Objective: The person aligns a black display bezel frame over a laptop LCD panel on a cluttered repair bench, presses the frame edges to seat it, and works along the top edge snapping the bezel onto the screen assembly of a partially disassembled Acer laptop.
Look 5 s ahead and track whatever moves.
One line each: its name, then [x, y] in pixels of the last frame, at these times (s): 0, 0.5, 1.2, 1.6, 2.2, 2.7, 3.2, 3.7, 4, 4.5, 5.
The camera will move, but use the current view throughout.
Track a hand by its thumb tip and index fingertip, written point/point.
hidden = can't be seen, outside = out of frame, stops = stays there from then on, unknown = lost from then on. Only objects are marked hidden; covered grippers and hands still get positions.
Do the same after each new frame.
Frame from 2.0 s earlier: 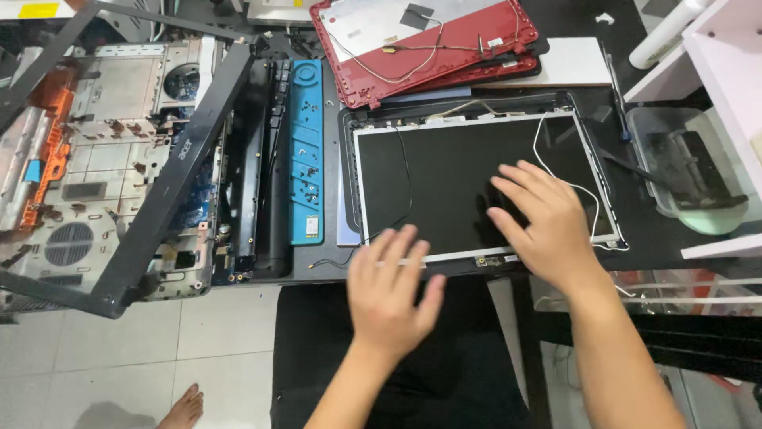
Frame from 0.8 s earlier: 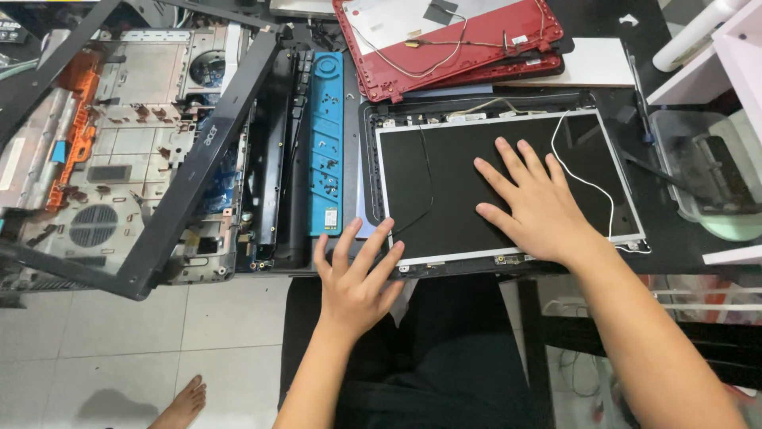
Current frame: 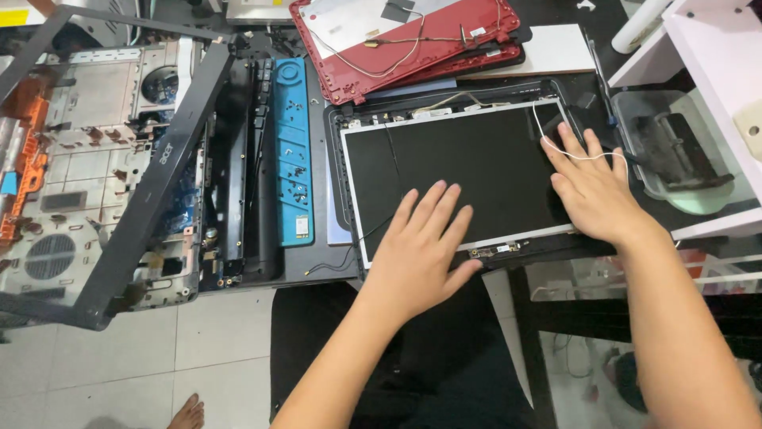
white antenna cable: [583, 157] [596, 149] [632, 105] [624, 110] [626, 119] [624, 76] [611, 53] [614, 106] [612, 107] [587, 155] [575, 205]
left hand: [475, 258]/[464, 206] [488, 267]/[491, 197] [491, 264]/[488, 197] [492, 263]/[491, 195] [490, 253]/[491, 193] [453, 261]/[493, 194] [461, 266]/[492, 198] [472, 271]/[489, 195] [483, 271]/[487, 199] [486, 274]/[485, 203] [491, 274]/[485, 211]
right hand: [558, 181]/[550, 142] [569, 188]/[556, 144] [562, 127]/[556, 101] [554, 134]/[549, 104] [572, 155]/[588, 137] [591, 84]/[592, 86] [577, 88]/[568, 66] [536, 145]/[537, 112] [526, 165]/[531, 134] [578, 162]/[588, 154] [560, 207]/[577, 169]

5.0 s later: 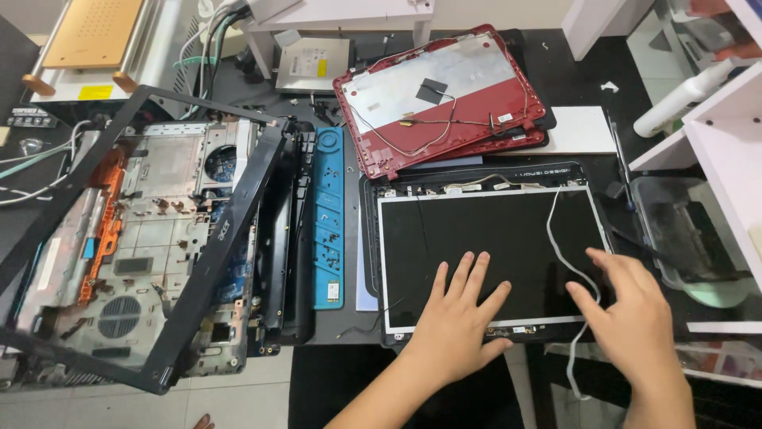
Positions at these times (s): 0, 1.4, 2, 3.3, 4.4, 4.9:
black Acer display bezel: [224, 230] [224, 230] [224, 230] [278, 234] outside outside
white antenna cable: [589, 284] [563, 295] stops
left hand: [507, 345]/[503, 283] [347, 318]/[345, 296] [350, 323]/[344, 303] [267, 327]/[232, 292] outside/[707, 398] [366, 174]/[358, 158]
right hand: [575, 285]/[592, 250] [583, 294]/[597, 276] [584, 292]/[595, 284] [584, 291]/[594, 285] [683, 353]/[677, 336] [704, 376]/[706, 357]

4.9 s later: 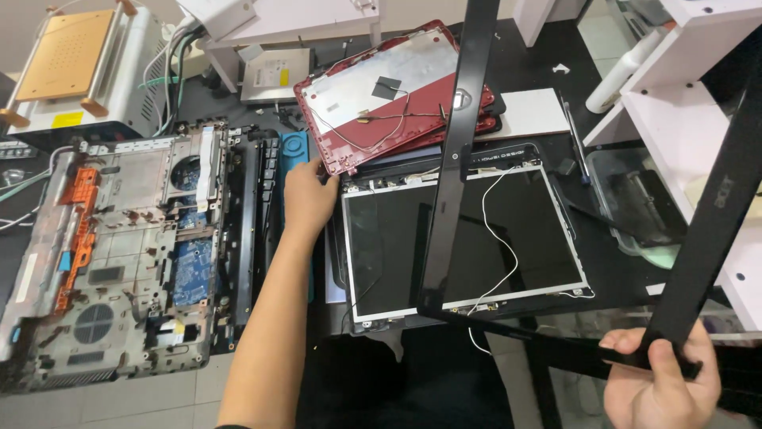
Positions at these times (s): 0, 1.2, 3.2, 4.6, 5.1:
black Acer display bezel: [724, 191] [511, 177] hidden hidden hidden
white antenna cable: [514, 260] [514, 260] [447, 239] [564, 197] [533, 208]
left hand: [336, 176]/[328, 162] [266, 337]/[286, 299] unknown
right hand: [662, 343]/[663, 325] [530, 265]/[528, 255] [480, 201]/[476, 176] [549, 191]/[539, 178] [517, 209]/[510, 194]

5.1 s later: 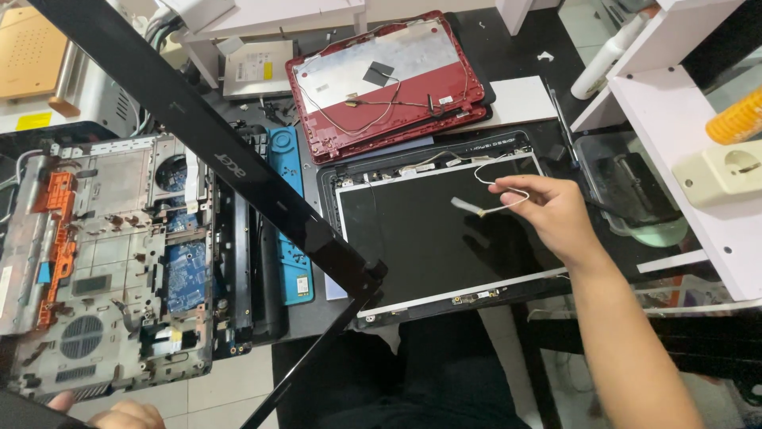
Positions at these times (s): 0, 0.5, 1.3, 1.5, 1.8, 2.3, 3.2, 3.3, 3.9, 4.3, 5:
black Acer display bezel: hidden [244, 167] [475, 163] [466, 164] [474, 168] stops
white antenna cable: [524, 194] [456, 241] stops
right hand: [507, 196]/[499, 181] [485, 224]/[481, 202] [517, 236]/[520, 209] [496, 295]/[496, 265] [537, 307]/[535, 277] [576, 266]/[578, 240] [548, 282]/[545, 261] [543, 281]/[537, 263] [567, 269]/[558, 236] [533, 189]/[531, 179] [532, 147]/[525, 137]

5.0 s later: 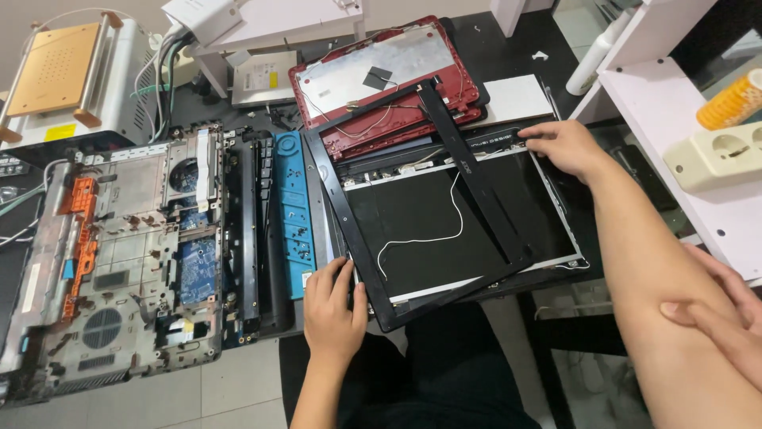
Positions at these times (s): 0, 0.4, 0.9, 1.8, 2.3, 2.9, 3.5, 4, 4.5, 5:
black Acer display bezel: [469, 167] [469, 167] [469, 167] [465, 168] [475, 167] [465, 168] [442, 160] [431, 167] [435, 175] [434, 182]
white antenna cable: [454, 235] [454, 235] [454, 235] [454, 235] [464, 238] [463, 237] [461, 207] [483, 98] [425, 161] [426, 155]
left hand: [359, 284]/[350, 261] [360, 286]/[350, 262] [360, 290]/[350, 266] [390, 293]/[387, 284] [388, 275]/[368, 252] [350, 213]/[317, 184] [326, 240]/[292, 212] [325, 244]/[293, 214] [325, 243]/[293, 214] [352, 245]/[309, 216]
right hand: [528, 147]/[521, 137] [523, 150]/[517, 138] [503, 151]/[499, 136] [474, 204]/[484, 168] [488, 169]/[480, 154] [488, 157]/[489, 152] [487, 151]/[488, 146] [511, 119]/[512, 112] [502, 142]/[502, 132] [495, 148]/[497, 145]

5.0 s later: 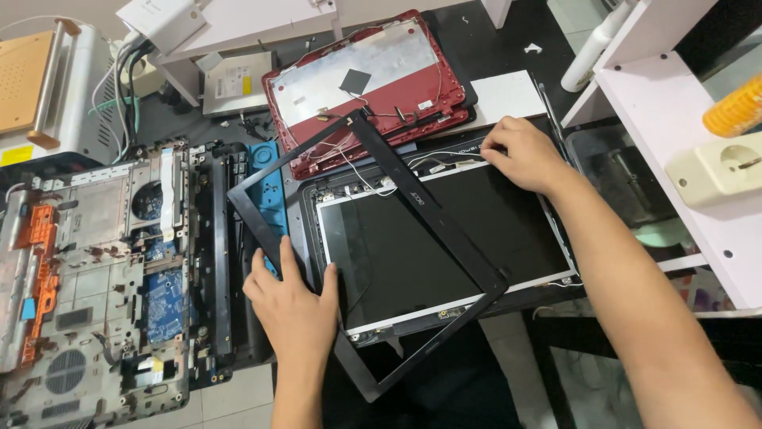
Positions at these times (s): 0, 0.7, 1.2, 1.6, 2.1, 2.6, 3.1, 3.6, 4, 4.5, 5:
black Acer display bezel: [418, 199] [460, 180] [433, 166] stops
white antenna cable: [411, 167] [417, 163] [411, 148] [416, 155] [410, 159] [411, 152] [414, 154] [414, 148] [412, 154] stops
left hand: [332, 269]/[285, 240] [344, 267]/[347, 238] [441, 212]/[450, 179] [476, 145]/[476, 150] [472, 143]/[477, 143] [489, 152]/[476, 154] [494, 140]/[488, 142] [501, 136]/[492, 142] [495, 132]/[489, 138] [490, 134]/[480, 140] [479, 144]/[477, 143]
right hand: [486, 154]/[489, 150] [486, 154]/[486, 148] [491, 145]/[496, 142] [506, 144]/[508, 135] [510, 140]/[509, 131] [511, 140]/[505, 133] [505, 147]/[504, 140] [501, 146]/[501, 136] [502, 142]/[506, 137] [506, 139]/[510, 134] [511, 134]/[511, 127]

